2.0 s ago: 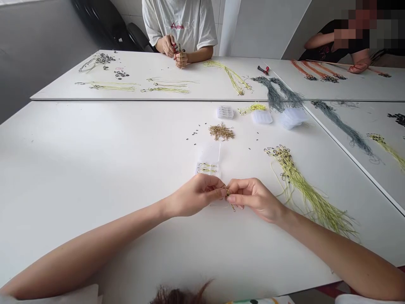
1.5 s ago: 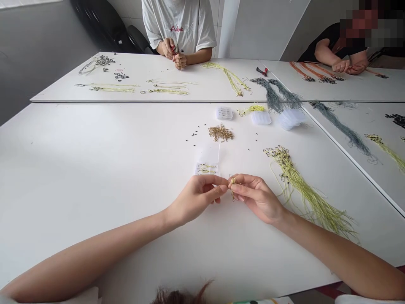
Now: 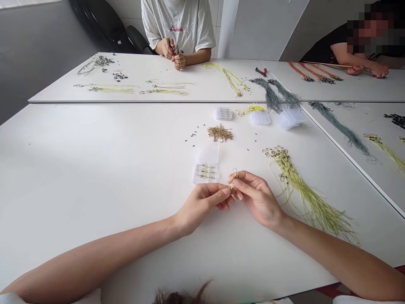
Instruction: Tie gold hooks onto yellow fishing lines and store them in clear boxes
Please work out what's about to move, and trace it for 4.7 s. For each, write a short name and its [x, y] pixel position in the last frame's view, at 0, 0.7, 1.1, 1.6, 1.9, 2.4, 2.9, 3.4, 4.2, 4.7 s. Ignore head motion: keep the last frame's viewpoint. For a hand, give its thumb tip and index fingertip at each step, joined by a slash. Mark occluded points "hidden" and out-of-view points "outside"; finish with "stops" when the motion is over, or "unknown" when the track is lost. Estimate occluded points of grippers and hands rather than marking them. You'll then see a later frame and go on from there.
left hand: [232, 190]/[239, 200] [224, 182]/[221, 191] [228, 189]/[230, 194] [224, 179]/[224, 188] [230, 190]/[234, 197] [234, 193]/[236, 204] [232, 196]/[228, 205] [231, 197]/[225, 206] [234, 189]/[244, 200] [233, 187]/[240, 202]
right hand: [236, 181]/[233, 183] [236, 184]/[235, 187] [230, 193]/[228, 195] [232, 189]/[233, 193] [235, 181]/[235, 184] [233, 183]/[231, 186] [232, 185]/[230, 188] [232, 186]/[231, 190] [234, 183]/[235, 189] [233, 183]/[234, 187]

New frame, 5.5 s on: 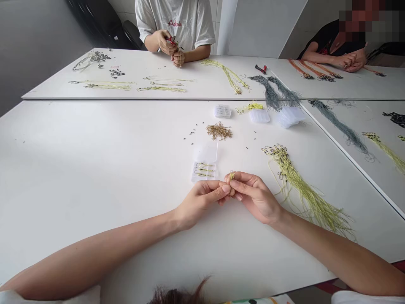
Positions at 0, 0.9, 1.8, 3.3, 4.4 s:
yellow line with gold hooks: [230, 178] [230, 178] [231, 179] [228, 190] [227, 202]
left hand: [231, 187]/[235, 201] [231, 187]/[235, 201] [228, 186]/[228, 199] [222, 193]/[232, 187] [227, 205]/[232, 210]
right hand: [232, 183]/[230, 186] [231, 182]/[229, 183] [233, 181]/[231, 184] [230, 197]/[229, 201] [229, 206]/[233, 193]

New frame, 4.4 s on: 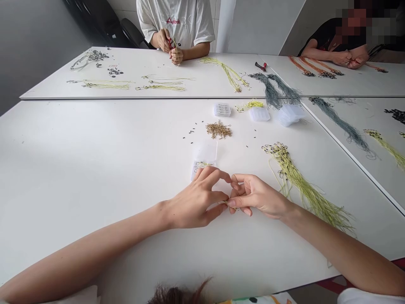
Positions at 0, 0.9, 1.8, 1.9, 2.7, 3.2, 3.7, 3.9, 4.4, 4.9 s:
yellow line with gold hooks: [227, 202] [227, 202] [224, 189] [223, 188] [204, 173] [205, 174] [204, 175] stops
left hand: [226, 204]/[232, 210] [224, 204]/[228, 212] [217, 190]/[223, 195] [217, 189]/[223, 196] [203, 175]/[202, 180] [203, 174]/[203, 181] [200, 175]/[200, 184] stops
right hand: [228, 205]/[233, 193] [228, 206]/[239, 195] [227, 188]/[228, 201] [226, 190]/[227, 199] [209, 176]/[207, 183] [209, 177]/[205, 180] [210, 180]/[206, 181] [210, 180]/[207, 181] [211, 180]/[208, 181] [208, 179]/[208, 182]

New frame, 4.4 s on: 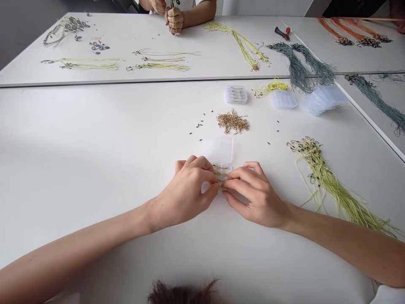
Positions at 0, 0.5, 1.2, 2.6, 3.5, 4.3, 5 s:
left hand: [217, 185]/[217, 196] [216, 186]/[215, 196] [216, 185]/[216, 197] [215, 186]/[213, 200] [215, 189]/[209, 202] [205, 183]/[199, 196] [206, 188]/[198, 200]
right hand: [229, 190]/[225, 191] [225, 189]/[225, 193] [227, 187]/[224, 192] [229, 189]/[224, 195] [227, 193]/[231, 200] stops

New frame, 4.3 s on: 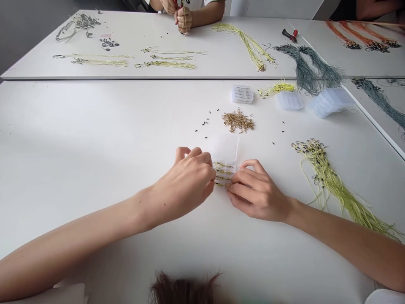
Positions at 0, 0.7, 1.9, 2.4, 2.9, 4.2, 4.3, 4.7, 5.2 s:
left hand: [210, 177]/[203, 190] [210, 182]/[202, 194] [209, 184]/[211, 190] [210, 192]/[220, 191] [215, 193]/[218, 193] [219, 194]/[216, 198] [218, 195]/[222, 194] [206, 194]/[214, 166] [207, 192]/[201, 154]
right hand: [232, 190]/[234, 196] [232, 189]/[234, 196] [232, 189]/[233, 195] [235, 187]/[232, 190] [234, 191]/[238, 199] [234, 193]/[236, 201] [233, 192]/[234, 199] [237, 191]/[228, 187] [247, 139]/[229, 143]

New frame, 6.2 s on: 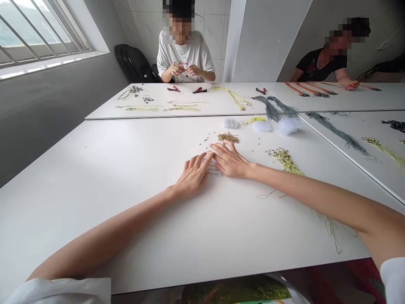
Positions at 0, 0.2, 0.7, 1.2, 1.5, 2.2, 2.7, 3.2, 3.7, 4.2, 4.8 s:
clear plastic box: [214, 167] [214, 166] [213, 124] [229, 117] stops
clear plastic box: [262, 125] [262, 125] [262, 125] [262, 125] [262, 125] [262, 120] [252, 116] [230, 141] [226, 167] [226, 172] [221, 173]
left hand: [205, 172]/[214, 154] [208, 171]/[213, 153] [214, 132]/[211, 114] [227, 126]/[230, 111] [229, 124]/[232, 113] [260, 126]/[261, 112] [256, 125]/[261, 102] [222, 155]/[225, 127] [217, 180]/[228, 160] [217, 185]/[229, 165] [215, 181]/[223, 171]
right hand: [214, 164]/[207, 154] [212, 162]/[207, 150] [213, 170]/[208, 156] [200, 192]/[196, 177] [200, 191]/[196, 178] [202, 187]/[201, 184] [202, 185]/[196, 174] [223, 159]/[211, 149] [222, 186]/[219, 163] [218, 186]/[227, 166] [219, 180]/[222, 162]

